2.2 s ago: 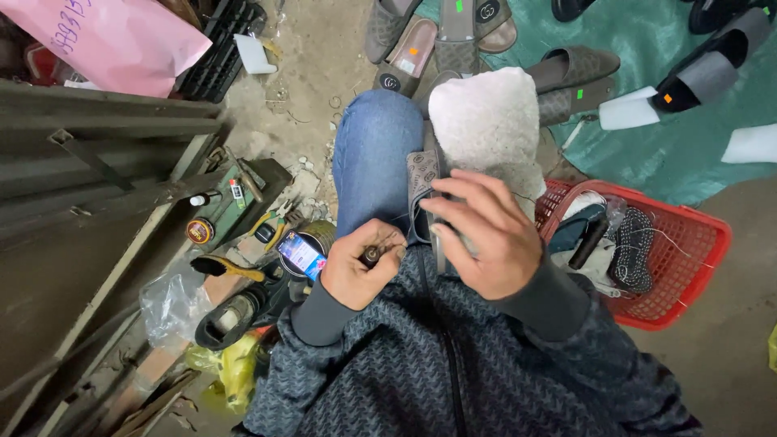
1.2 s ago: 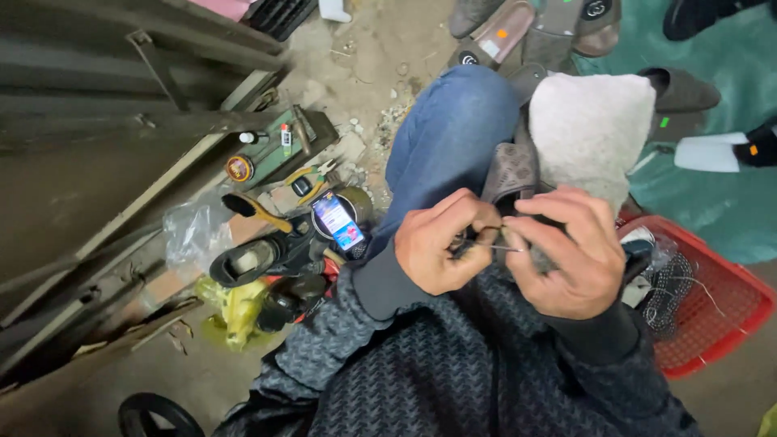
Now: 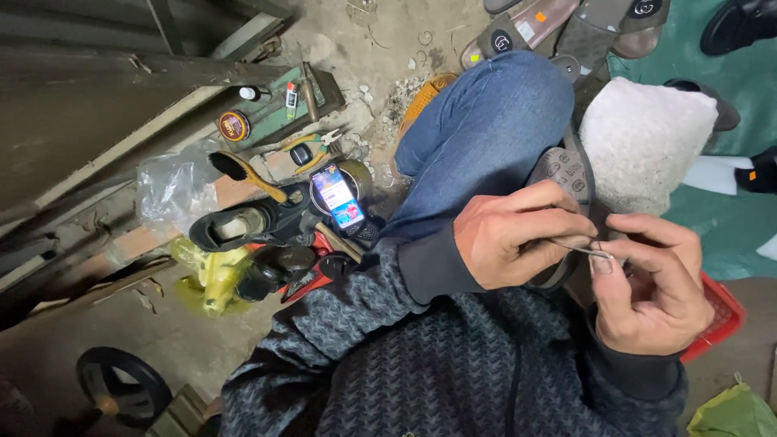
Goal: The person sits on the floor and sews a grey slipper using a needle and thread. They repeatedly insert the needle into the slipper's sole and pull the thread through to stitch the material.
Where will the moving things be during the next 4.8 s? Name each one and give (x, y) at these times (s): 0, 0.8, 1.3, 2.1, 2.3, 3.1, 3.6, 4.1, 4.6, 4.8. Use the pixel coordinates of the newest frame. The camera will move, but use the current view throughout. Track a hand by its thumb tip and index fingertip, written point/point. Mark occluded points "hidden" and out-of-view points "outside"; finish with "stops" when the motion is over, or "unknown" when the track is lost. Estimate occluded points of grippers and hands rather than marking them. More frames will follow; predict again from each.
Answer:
grey patterned slipper: (565, 182) (565, 182) (565, 182) (565, 182) (565, 182) (571, 198) (565, 199) (568, 198) (559, 195) (562, 196)
wooden-handled sewing awl: (552, 242) (551, 246) (555, 249) (543, 240) (518, 254) (493, 273) (485, 259) (494, 246) (497, 241) (498, 226)
dark sewing thread: (599, 246) (600, 248) (592, 249) hidden hidden (514, 219) (509, 219) (518, 210) (550, 211) (563, 212)
left hand: (566, 244)/(587, 229) (565, 251)/(588, 234) (567, 255)/(586, 233) (573, 254)/(586, 231) (543, 271)/(534, 268) (521, 255)/(521, 236) (513, 233)/(495, 232) (516, 217)/(509, 204) (529, 217)/(529, 197) (537, 211)/(540, 198)
right hand: (599, 255)/(607, 247) (599, 253)/(607, 245) (594, 263)/(599, 251) (586, 280)/(589, 238) (609, 264)/(622, 225) (604, 230)/(595, 202) (581, 233)/(579, 205) (582, 230)/(591, 191) (576, 228)/(586, 188) (575, 228)/(587, 190)

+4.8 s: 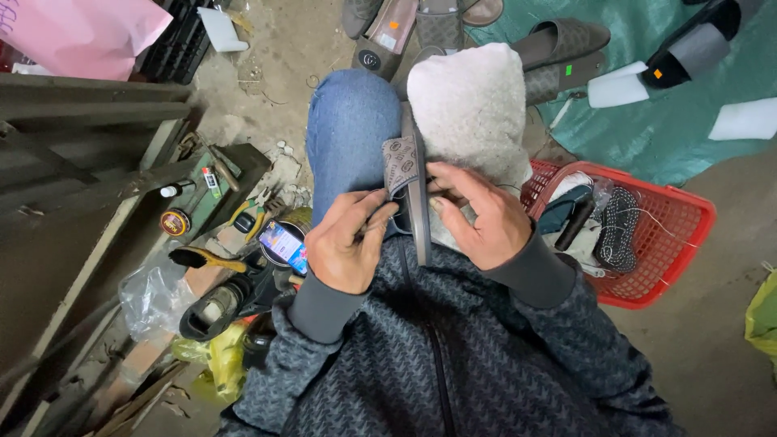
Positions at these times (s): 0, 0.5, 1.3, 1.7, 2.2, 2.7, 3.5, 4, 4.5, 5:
grey patterned slipper: (407, 180) (407, 181) (401, 175) (393, 175) (398, 169) (413, 167) (415, 167) (407, 174) (423, 203) (467, 205)
wooden-handled sewing awl: (362, 231) (353, 238) (373, 250) (391, 252) (404, 245) (405, 240) (405, 233) (399, 226) (379, 216) (424, 173)
dark sewing thread: (415, 192) (443, 180) (466, 168) (449, 166) hidden hidden hidden hidden hidden hidden
left hand: (389, 203)/(387, 190) (381, 209)/(385, 206) (398, 229)/(398, 215) (398, 226)/(395, 210) (410, 221)/(404, 201) (408, 223)/(406, 201) (405, 207)/(413, 200) (401, 217)/(404, 195) (398, 195)/(395, 192) (444, 169)/(443, 161)
right hand: (437, 200)/(430, 163) (458, 185)/(437, 164) (534, 183)/(543, 147) (457, 170)/(459, 162) (447, 264)/(458, 153) (428, 253)/(447, 190) (423, 257)/(440, 212) (420, 269)/(443, 173) (397, 258)/(436, 157) (425, 251)/(497, 152)

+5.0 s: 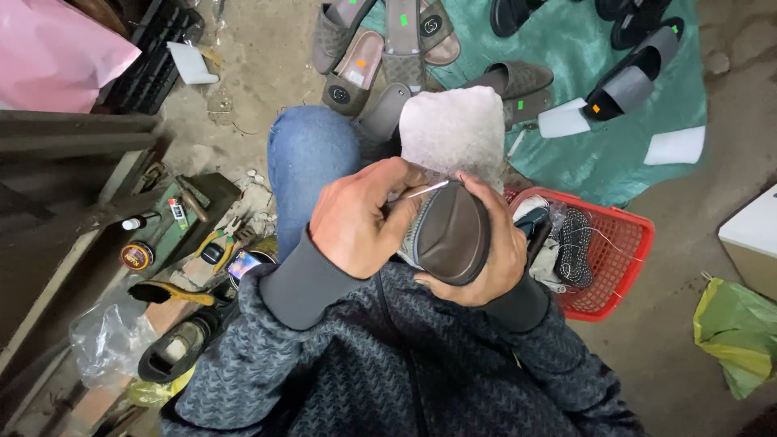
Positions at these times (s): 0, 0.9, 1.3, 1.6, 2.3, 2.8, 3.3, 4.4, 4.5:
grey patterned slipper: (443, 227) (449, 220) (451, 221) (451, 220) (457, 222) (463, 223) (457, 208) (427, 162) (431, 160)
wooden-handled sewing awl: (403, 198) (426, 223) (433, 213) (434, 210) (442, 193) hidden hidden (406, 179) (406, 179)
left hand: (421, 194)/(419, 187) (407, 250)/(423, 217) (416, 248)/(435, 206) (413, 242)/(435, 198) (421, 213)/(420, 200) (430, 207)/(424, 202) (439, 225)/(454, 198) (381, 202)/(410, 174) (377, 200)/(412, 172)
right hand: (406, 271)/(467, 179) (423, 270)/(488, 182) (420, 267)/(487, 185) (416, 267)/(484, 185) (421, 266)/(482, 181) (428, 268)/(486, 182) (475, 248)/(473, 220) (417, 217)/(431, 185) (418, 214)/(434, 182)

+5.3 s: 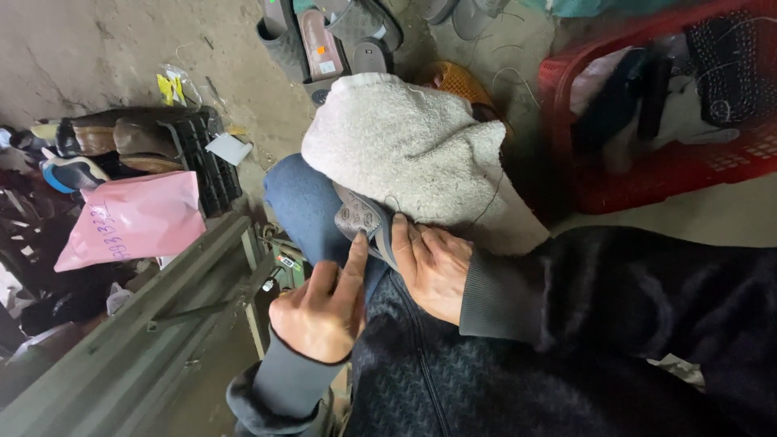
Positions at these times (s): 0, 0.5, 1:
grey patterned slipper: (365, 223) (366, 229) (393, 262)
wooden-handled sewing awl: (364, 251) (356, 258) (364, 291)
left hand: (350, 278)/(360, 235) (359, 263)/(370, 254) (348, 367)/(332, 348)
right hand: (407, 253)/(398, 214) (407, 261)/(393, 222) (521, 335)/(515, 260)

